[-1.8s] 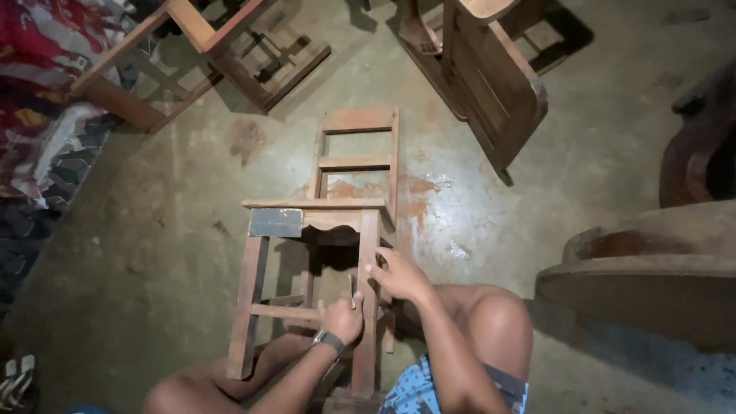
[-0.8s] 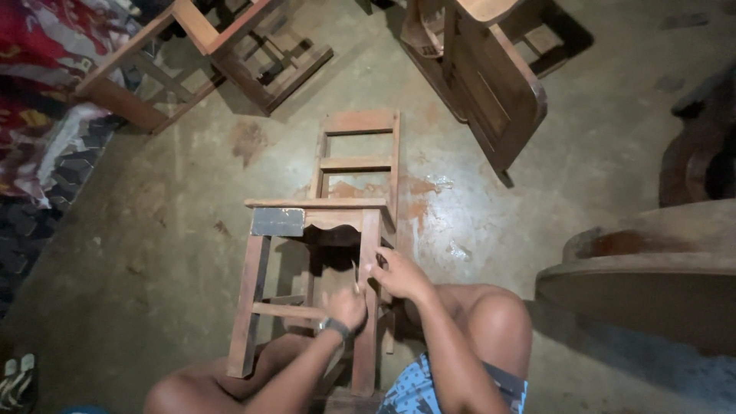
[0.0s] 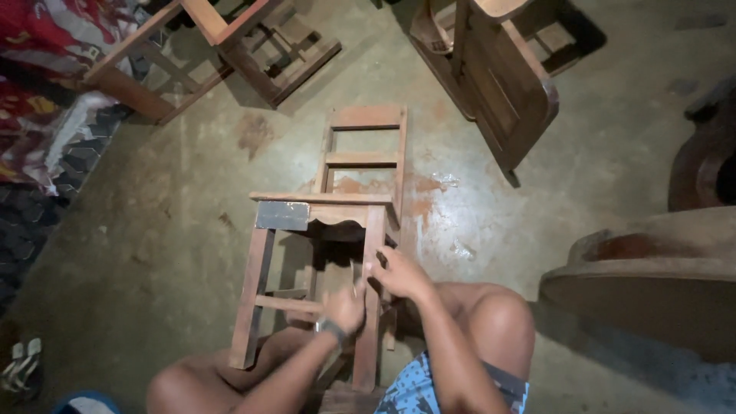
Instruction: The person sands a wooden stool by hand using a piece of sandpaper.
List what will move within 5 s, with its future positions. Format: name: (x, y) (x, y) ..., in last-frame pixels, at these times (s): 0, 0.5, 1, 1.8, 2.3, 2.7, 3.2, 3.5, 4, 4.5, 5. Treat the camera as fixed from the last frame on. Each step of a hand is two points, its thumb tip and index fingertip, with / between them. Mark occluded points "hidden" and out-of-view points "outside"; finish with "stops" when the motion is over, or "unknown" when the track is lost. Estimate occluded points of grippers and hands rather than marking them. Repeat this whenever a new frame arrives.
dark grey folded sandpaper: (355, 278) (353, 290) (358, 283) (359, 269) (356, 253) (356, 256) (358, 283) (359, 284) (357, 276) (341, 245) (350, 398)
left hand: (363, 273)/(361, 290) (360, 291)/(363, 306) (361, 290)/(361, 289) (365, 290)/(361, 294) (361, 278)/(359, 270) (358, 284)/(357, 276) (361, 298)/(357, 290) (367, 291)/(357, 285) (363, 274)/(352, 276) (336, 247)/(348, 267) (319, 373)/(326, 357)
right hand: (366, 261)/(375, 248) (369, 263)/(373, 251) (369, 261)/(377, 247) (369, 264)/(378, 249) (368, 262)/(375, 247) (373, 256)/(381, 244) (407, 227)/(403, 231) (429, 220)/(420, 226) (432, 219)/(422, 225) (404, 230)/(376, 234) (373, 376)/(392, 389)

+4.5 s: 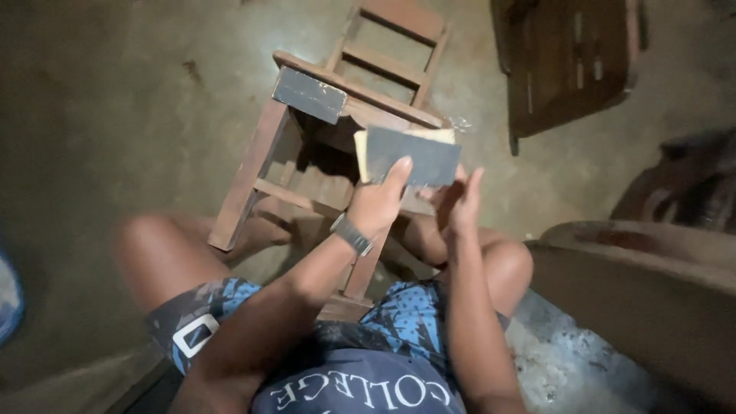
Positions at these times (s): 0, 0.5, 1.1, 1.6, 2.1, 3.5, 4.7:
dark grey folded sandpaper: (409, 158) (349, 303) (353, 279) (368, 264) (323, 275) (368, 171) hidden
left hand: (419, 159)/(397, 182) (333, 276)/(335, 261) (339, 271)/(329, 272) (363, 274)/(356, 281) (323, 268)/(327, 258) (374, 172)/(360, 185) (394, 160)/(389, 153)
right hand: (480, 165)/(437, 158) (373, 288)/(384, 302) (389, 258)/(384, 272) (373, 245)/(391, 237) (366, 205)/(414, 179) (392, 207)/(378, 213) (378, 211)/(375, 207)

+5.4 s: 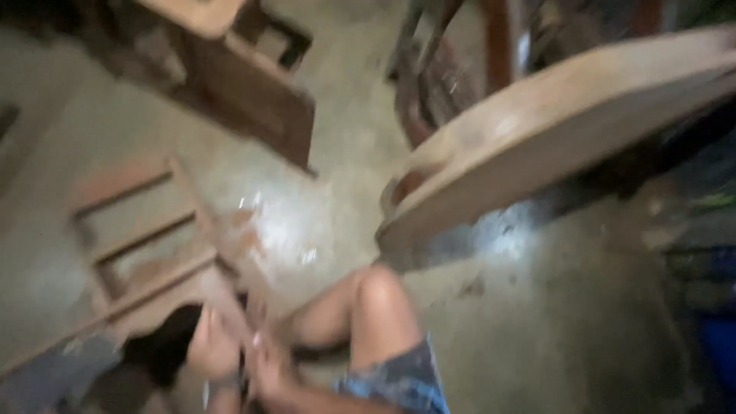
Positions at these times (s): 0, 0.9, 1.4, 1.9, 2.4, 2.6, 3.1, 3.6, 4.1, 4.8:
dark grey folded sandpaper: hidden (227, 326) hidden hidden hidden hidden hidden hidden (225, 352) outside
left hand: (212, 309)/(208, 301) (226, 324)/(226, 313) (225, 327)/(223, 318) (231, 307)/(224, 292) (212, 310)/(216, 296) (218, 324)/(222, 308) (210, 305)/(214, 294) (216, 323)/(221, 310) (201, 354)/(206, 334) outside
right hand: (255, 337)/(260, 336) (257, 323)/(257, 333) (259, 323)/(258, 334) (263, 339)/(261, 324) (253, 319)/(259, 321) (253, 318)/(257, 324) (253, 320)/(255, 324) (254, 320)/(260, 325) (258, 320)/(258, 312) (221, 315)/(228, 258)

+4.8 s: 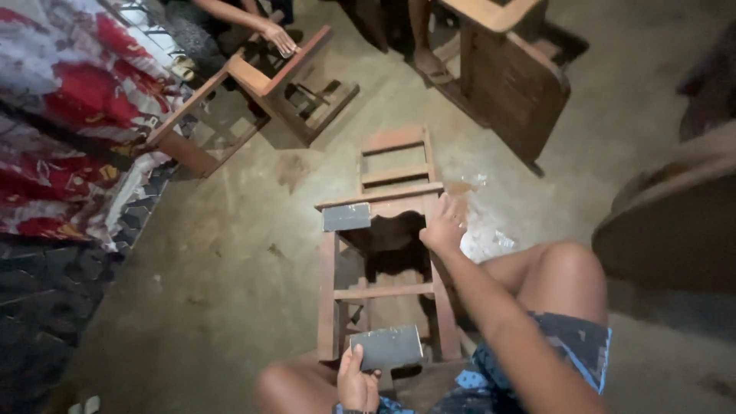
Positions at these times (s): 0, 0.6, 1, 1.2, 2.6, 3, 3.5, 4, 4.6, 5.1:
dark grey folded sandpaper: (386, 347) (420, 334) (436, 304) (440, 310) (428, 253) (425, 250) (422, 245) (429, 253) (424, 258) (420, 249)
left hand: (354, 343)/(361, 337) (419, 310)/(421, 310) (439, 319)/(430, 311) (443, 337)/(438, 319) (436, 230)/(431, 235) (428, 246)/(418, 234) (421, 239)/(419, 227) (432, 244)/(427, 246) (420, 246)/(416, 250) (421, 238)/(413, 238)
right hand: (426, 233)/(447, 195) (425, 320)/(428, 305) (454, 284)/(456, 286) (459, 286)/(463, 285) (443, 258)/(446, 274) (445, 257)/(439, 265) (447, 250)/(441, 261) (446, 249)/(435, 268) (445, 252)/(439, 263) (444, 261)/(440, 270)

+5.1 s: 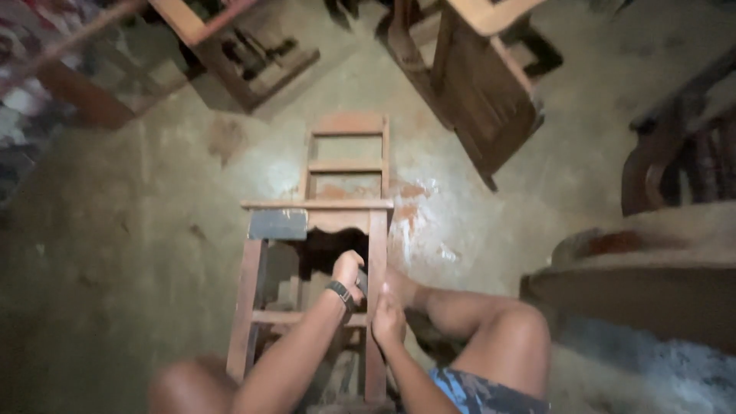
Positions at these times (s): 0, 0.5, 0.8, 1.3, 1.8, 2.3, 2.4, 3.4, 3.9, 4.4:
dark grey folded sandpaper: (361, 282) (367, 292) (368, 297) hidden hidden hidden hidden hidden hidden hidden
left hand: (364, 268)/(356, 268) (369, 283)/(371, 285) (377, 280)/(372, 287) (363, 257)/(370, 264) (366, 248)/(371, 257) (365, 237)/(370, 241) (369, 233)/(374, 248) (364, 242)/(367, 250) (362, 246)/(364, 251) (363, 241)/(368, 245)
right hand: (386, 292)/(381, 296) (385, 283)/(387, 287) (389, 283)/(385, 287) (390, 284)/(384, 289) (389, 282)/(385, 289) (389, 281)/(380, 287) (389, 281)/(381, 289) (388, 281)/(389, 284) (387, 283)/(386, 289) (388, 281)/(381, 291)

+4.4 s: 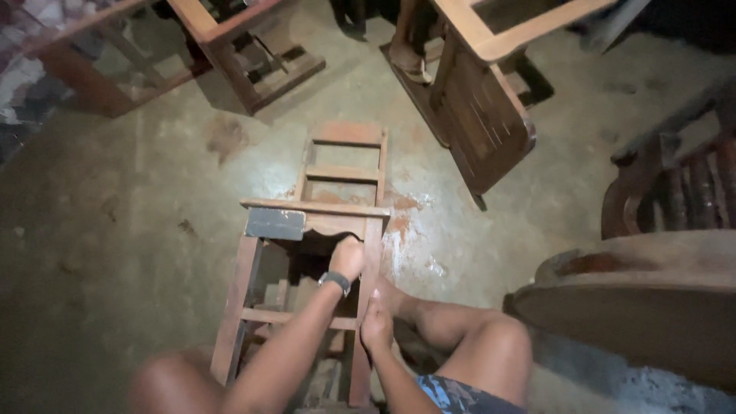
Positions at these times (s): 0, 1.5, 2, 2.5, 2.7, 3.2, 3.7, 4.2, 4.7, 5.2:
left hand: (356, 250)/(360, 255) (365, 276)/(368, 283) (359, 279)/(362, 286) (353, 275)/(360, 285) (350, 290)/(356, 297) (362, 278)/(362, 293) (355, 271)/(359, 279) (358, 269)/(359, 282) (355, 272)/(360, 280) (357, 266)/(359, 274)
right hand: (378, 290)/(370, 300) (379, 291)/(365, 302) (378, 291)/(368, 301) (378, 291)/(374, 301) (378, 292)/(370, 302) (380, 292)/(374, 297) (378, 291)/(377, 295) (379, 292)/(369, 296) (378, 296)/(368, 300) (372, 304)/(376, 301)

